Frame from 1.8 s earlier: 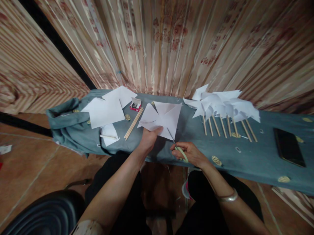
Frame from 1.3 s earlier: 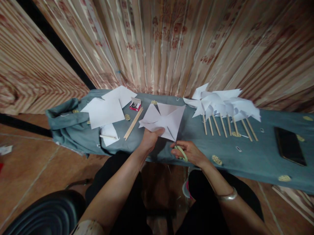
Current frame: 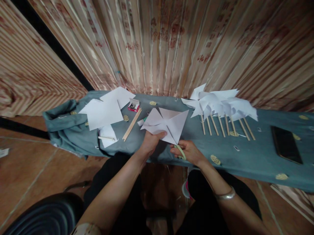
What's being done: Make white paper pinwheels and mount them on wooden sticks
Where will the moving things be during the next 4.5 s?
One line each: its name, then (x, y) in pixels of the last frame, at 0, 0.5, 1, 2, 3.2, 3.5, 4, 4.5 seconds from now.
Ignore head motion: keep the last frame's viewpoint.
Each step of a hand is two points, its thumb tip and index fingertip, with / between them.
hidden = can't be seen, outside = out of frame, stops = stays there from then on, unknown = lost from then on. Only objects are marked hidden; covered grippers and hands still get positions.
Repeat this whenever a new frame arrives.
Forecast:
white paper square with diagonal cuts: (165, 123) (166, 124) (167, 122) (164, 131) (160, 130) stops
green-handled scissors: (178, 146) (178, 147) (178, 147) (198, 138) stops
left hand: (168, 132)/(162, 123) (169, 134)/(163, 123) (169, 134)/(163, 123) (155, 134)/(147, 120) (159, 143)/(157, 131) (163, 148)/(162, 135) (156, 159)/(155, 144) (156, 153)/(156, 145)
right hand: (169, 152)/(171, 151) (168, 151)/(171, 152) (168, 151)/(172, 153) (200, 141)/(205, 134) (174, 133)/(175, 126) (171, 135)/(170, 126) (162, 139)/(159, 130) (162, 139)/(159, 130)

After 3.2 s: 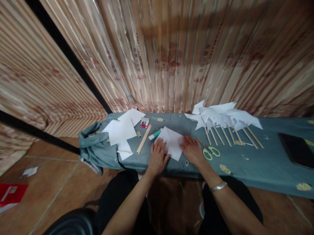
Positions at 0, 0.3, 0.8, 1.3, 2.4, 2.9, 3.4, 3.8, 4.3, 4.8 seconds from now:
green and white glue stick: (156, 134) (156, 134) (156, 134) (156, 134) (157, 130) (181, 133) (182, 134) (182, 133) (178, 135) (175, 134)
white glue stick cap: (151, 137) (151, 137) (151, 137) (151, 137) (151, 136) (153, 137) (156, 136) stops
left hand: (170, 154)/(167, 143) (173, 158)/(171, 147) (168, 169)/(166, 155) (168, 163)/(167, 156) (154, 135)/(154, 132) (157, 139)/(157, 135) (154, 138)/(157, 131) (176, 155)/(176, 145) (179, 164)/(178, 148) (180, 163)/(177, 148)
right hand: (182, 144)/(183, 138) (179, 146)/(178, 138) (172, 151)/(169, 143) (172, 151)/(169, 143) (168, 144)/(167, 136) (182, 130)/(180, 133) (183, 131)/(182, 132) (179, 133)/(180, 135) (173, 137)/(176, 137) (170, 137)/(174, 138)

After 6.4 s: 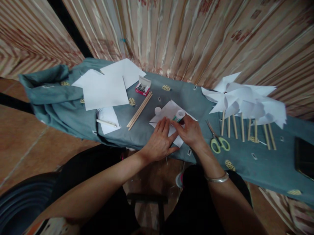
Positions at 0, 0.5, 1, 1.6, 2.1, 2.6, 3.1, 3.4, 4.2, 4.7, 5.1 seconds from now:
green and white glue stick: (178, 117) (182, 116) (188, 113) (184, 114) (184, 115) (193, 114) (181, 118) (180, 119) (183, 113) (179, 114) (178, 117)
right hand: (171, 120)/(175, 122) (174, 119)/(177, 120) (180, 115)/(181, 117) (177, 118)/(180, 119) (176, 118)/(179, 121) (184, 114)/(184, 118) (175, 121)/(177, 121) (173, 122)/(176, 121) (176, 116)/(178, 117) (173, 118)/(175, 117) (171, 121)/(174, 120)

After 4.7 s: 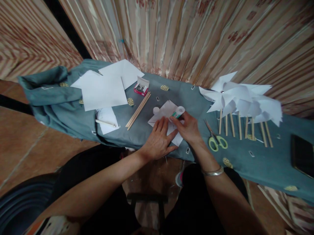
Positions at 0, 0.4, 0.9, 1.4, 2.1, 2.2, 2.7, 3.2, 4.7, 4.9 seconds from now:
green and white glue stick: (177, 114) (176, 116) (200, 108) (193, 110) (189, 112) (189, 113) (186, 113) (185, 113) (154, 113) (154, 113)
white glue stick cap: (156, 111) (156, 111) (156, 111) (155, 108) (169, 111) (170, 111) (171, 111) (172, 113) (150, 108) (150, 108)
left hand: (177, 148)/(178, 130) (177, 148)/(178, 130) (177, 148)/(178, 130) (154, 112)/(158, 105) (170, 113)/(169, 109) (171, 113)/(170, 109) (171, 114)/(171, 110) (173, 114)/(169, 111) (167, 139)/(170, 133) (169, 138)/(170, 136)
right hand: (171, 117)/(174, 117) (170, 120)/(172, 119) (197, 106)/(195, 108) (199, 104)/(195, 109) (192, 109)/(192, 112) (193, 110)/(192, 112) (191, 109)/(190, 112) (190, 111)/(188, 113) (186, 134)/(177, 131) (186, 138)/(177, 131)

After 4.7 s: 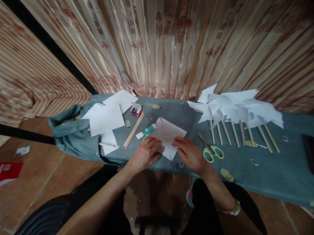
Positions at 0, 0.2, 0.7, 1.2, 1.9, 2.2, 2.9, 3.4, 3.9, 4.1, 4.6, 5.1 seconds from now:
green and white glue stick: (147, 131) (147, 131) (147, 131) (149, 132) (152, 121) (150, 124) stops
left hand: (161, 155)/(163, 149) (162, 154)/(164, 151) (161, 154)/(165, 153) (147, 137)/(148, 128) (153, 129)/(155, 125) (166, 157)/(167, 149) (163, 154)/(166, 151) stops
right hand: (179, 149)/(171, 146) (179, 152)/(171, 146) (169, 151)/(167, 147) (170, 152)/(170, 153) (169, 153)/(169, 155) (169, 152)/(168, 154) (168, 148)/(169, 151) (169, 147)/(167, 148) (172, 149)/(164, 144) (172, 150)/(164, 144) (173, 147)/(164, 142) (181, 136)/(180, 129)

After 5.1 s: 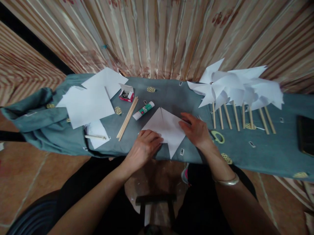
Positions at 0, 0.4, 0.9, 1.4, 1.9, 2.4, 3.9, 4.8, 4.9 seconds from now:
white paper square with diagonal cuts: (166, 129) (171, 134) (171, 135) (170, 134) (169, 132) (168, 130) stops
left hand: (161, 145)/(164, 141) (157, 137)/(162, 135) (169, 157)/(171, 151) unknown
right hand: (180, 122)/(179, 115) (186, 140)/(185, 132) (187, 141)/(187, 133) (187, 143)/(181, 140) (178, 142)/(176, 143) (172, 137)/(171, 140) (172, 137)/(167, 136) (171, 142)/(163, 135) (171, 142)/(162, 135)

